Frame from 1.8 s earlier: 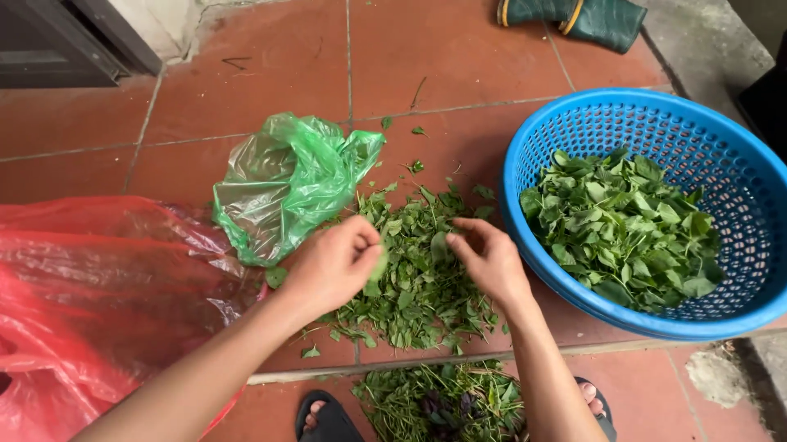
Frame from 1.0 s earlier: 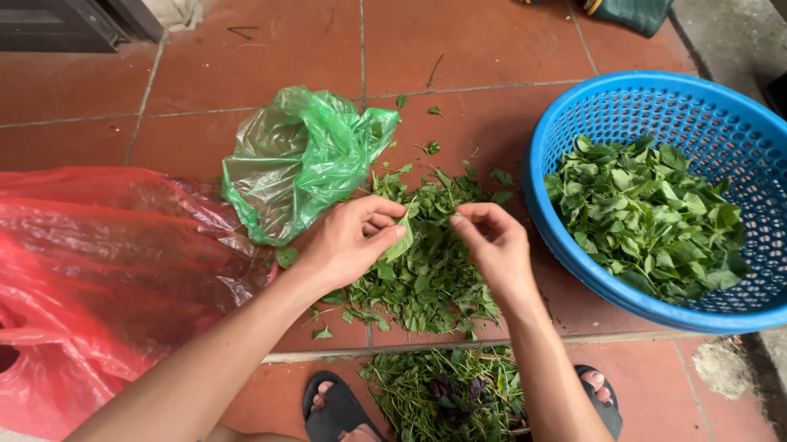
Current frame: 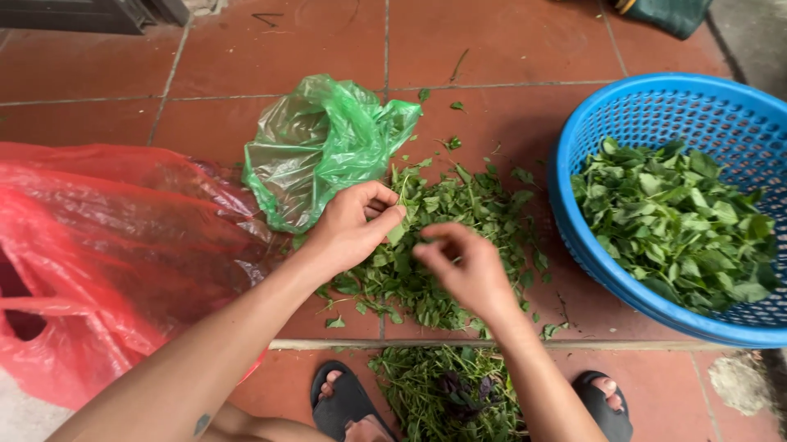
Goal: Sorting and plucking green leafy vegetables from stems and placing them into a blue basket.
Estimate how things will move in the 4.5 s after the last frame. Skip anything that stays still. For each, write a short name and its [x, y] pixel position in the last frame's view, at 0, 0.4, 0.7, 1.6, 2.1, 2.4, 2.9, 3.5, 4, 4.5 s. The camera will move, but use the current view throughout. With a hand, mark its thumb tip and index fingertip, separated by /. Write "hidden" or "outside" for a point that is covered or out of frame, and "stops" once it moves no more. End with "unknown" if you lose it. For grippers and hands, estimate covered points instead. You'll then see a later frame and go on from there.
small bunch of green leaves: [396, 226] [397, 222] [394, 214] [409, 210] [379, 195] [397, 200] [382, 177] [385, 172] [382, 177] [423, 217]
left hand: [400, 214]/[400, 208] [392, 219]/[398, 205] [383, 209]/[389, 202] [399, 208]/[407, 197] [376, 196]/[376, 166] [391, 196]/[393, 169] [378, 181]/[377, 157] [386, 181]/[388, 168] [387, 189]/[390, 176] [413, 231]/[418, 205]
right hand: [421, 256]/[425, 236] [430, 238]/[432, 237] [416, 224]/[415, 217] [413, 225]/[414, 215] [416, 210]/[417, 205] [413, 180]/[410, 172] [427, 188]/[426, 183] [471, 207]/[483, 198] [486, 198]/[496, 186] [437, 205]/[435, 193]

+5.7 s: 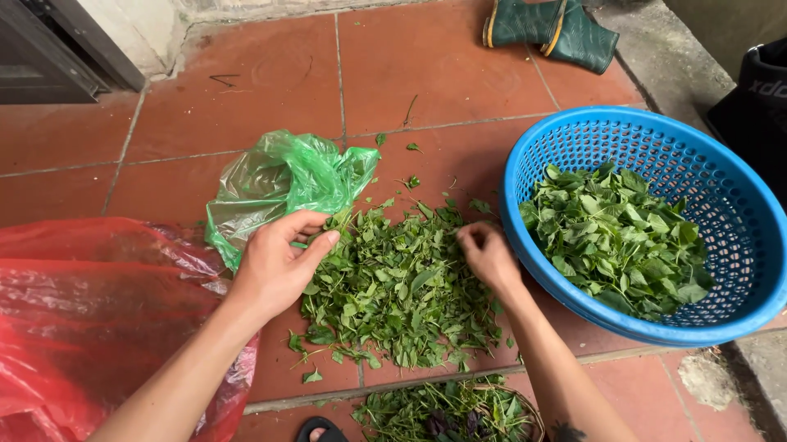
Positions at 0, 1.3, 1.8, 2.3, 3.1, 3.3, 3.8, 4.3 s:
small bunch of green leaves: [332, 226] [387, 239] [594, 229] hidden hidden hidden hidden hidden
left hand: [329, 238]/[329, 224] [377, 258]/[374, 214] [342, 263]/[346, 238] [347, 277]/[354, 255] [369, 259]/[380, 257] [362, 259]/[368, 252] [368, 267]/[377, 262] [379, 268]/[379, 233]
right hand: [458, 237]/[460, 236] [392, 258]/[389, 248] [602, 204]/[664, 181] [431, 281]/[431, 268] [430, 274]/[422, 259] [450, 264]/[449, 254] [419, 271]/[416, 264] [402, 265]/[395, 255]

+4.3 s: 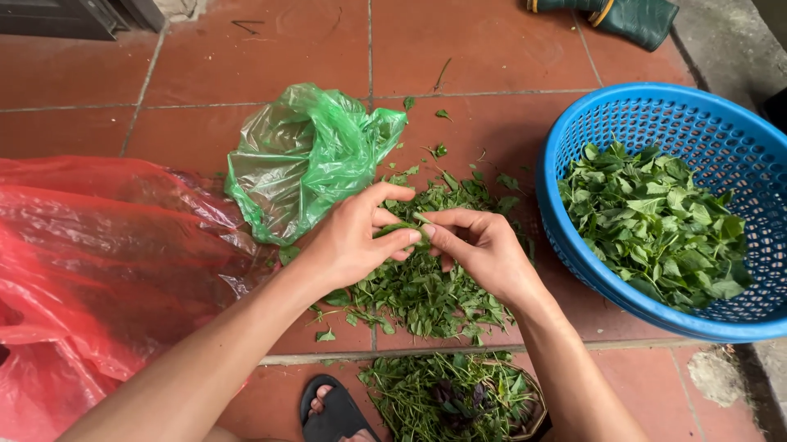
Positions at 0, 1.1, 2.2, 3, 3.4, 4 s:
blue plastic basket: [676, 210] [676, 210] [670, 202] [585, 210] [587, 208] [624, 196]
left hand: [411, 236]/[412, 200] [391, 242]/[392, 224] [390, 261]/[393, 241] [386, 247]/[389, 229] [383, 247]/[385, 230] [367, 251]/[363, 234]
right hand: [432, 236]/[424, 224] [473, 284]/[465, 262] [525, 250]/[542, 231] [448, 260]/[461, 234] [454, 262]/[467, 234] [518, 282]/[521, 233]

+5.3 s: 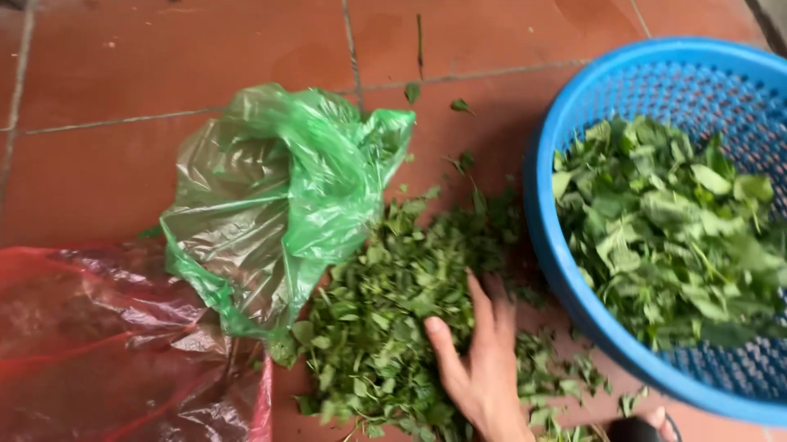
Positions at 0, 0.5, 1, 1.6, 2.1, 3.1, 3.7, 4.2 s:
pile of leafy greens: [400, 317] [454, 414] stops
right hand: [431, 325]/[470, 277] [502, 252]/[503, 229] [416, 262]/[424, 257] [468, 264]/[453, 264] [495, 222]/[489, 211] [474, 239]/[453, 228] [436, 260]/[443, 224] [455, 244]/[453, 228]

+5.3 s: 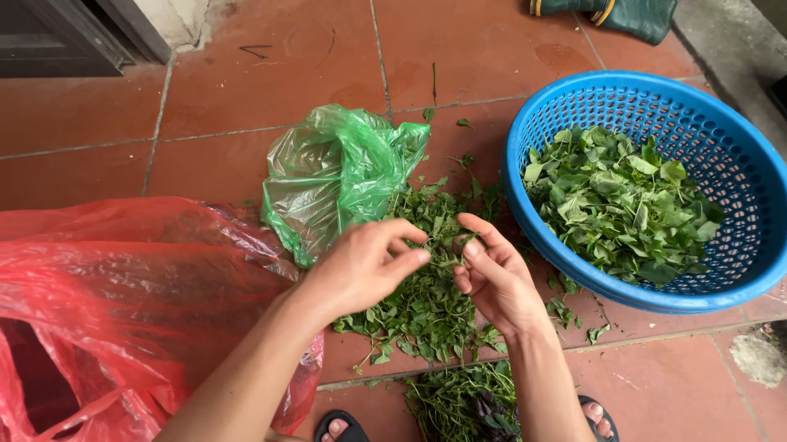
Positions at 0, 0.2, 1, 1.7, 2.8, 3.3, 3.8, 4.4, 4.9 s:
thin green sprig: hidden hidden hidden hidden [450, 264] [454, 259] [468, 254] hidden hidden
thin green sprig: hidden hidden hidden hidden hidden hidden hidden [412, 294] [422, 269]
left hand: [412, 254]/[419, 238] [428, 265]/[435, 246] [439, 372]/[430, 340] [429, 275]/[428, 255] [431, 259]/[431, 264] [440, 260]/[441, 266] [446, 260]/[449, 265] [398, 293]/[392, 281] [407, 276]/[405, 295]
right hand: [470, 251]/[463, 220] [478, 252]/[467, 218] [541, 232]/[547, 213] [473, 253]/[477, 252] [464, 301]/[460, 274] [459, 279]/[452, 271] [490, 261]/[479, 255] [429, 307]/[422, 296] [438, 279]/[434, 270]

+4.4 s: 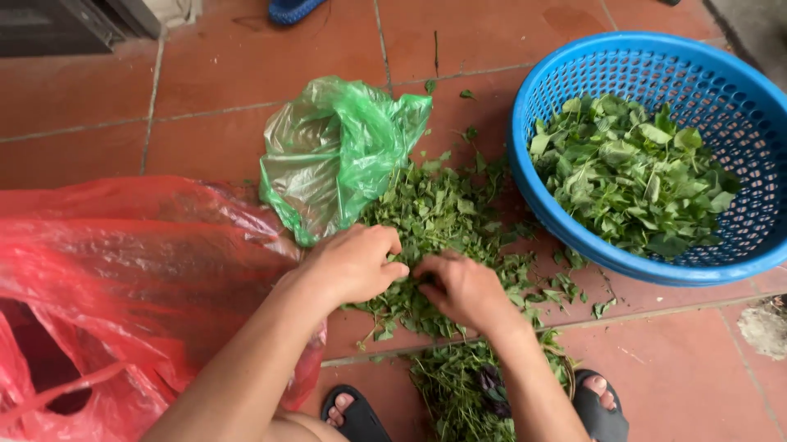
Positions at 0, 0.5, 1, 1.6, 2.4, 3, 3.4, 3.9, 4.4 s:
thin green sprig: [412, 273] [420, 247] hidden hidden hidden hidden hidden hidden hidden
green leafy sprig: hidden hidden hidden hidden hidden [440, 213] [463, 197] [520, 169] hidden
left hand: [396, 272]/[390, 260] [405, 254]/[403, 274] [428, 325]/[417, 280] [408, 276]/[394, 238] [392, 240]/[380, 218] [390, 236]/[382, 211] [389, 230]/[381, 208] [407, 249]/[400, 224] [410, 260]/[406, 231]
right hand: [430, 285]/[422, 275] [437, 257]/[433, 248] [479, 230]/[480, 210] [455, 214]/[459, 195] [443, 217]/[443, 206] [447, 221]/[448, 213] [472, 210]/[470, 207] [564, 174]/[557, 170] [456, 226]/[478, 190]

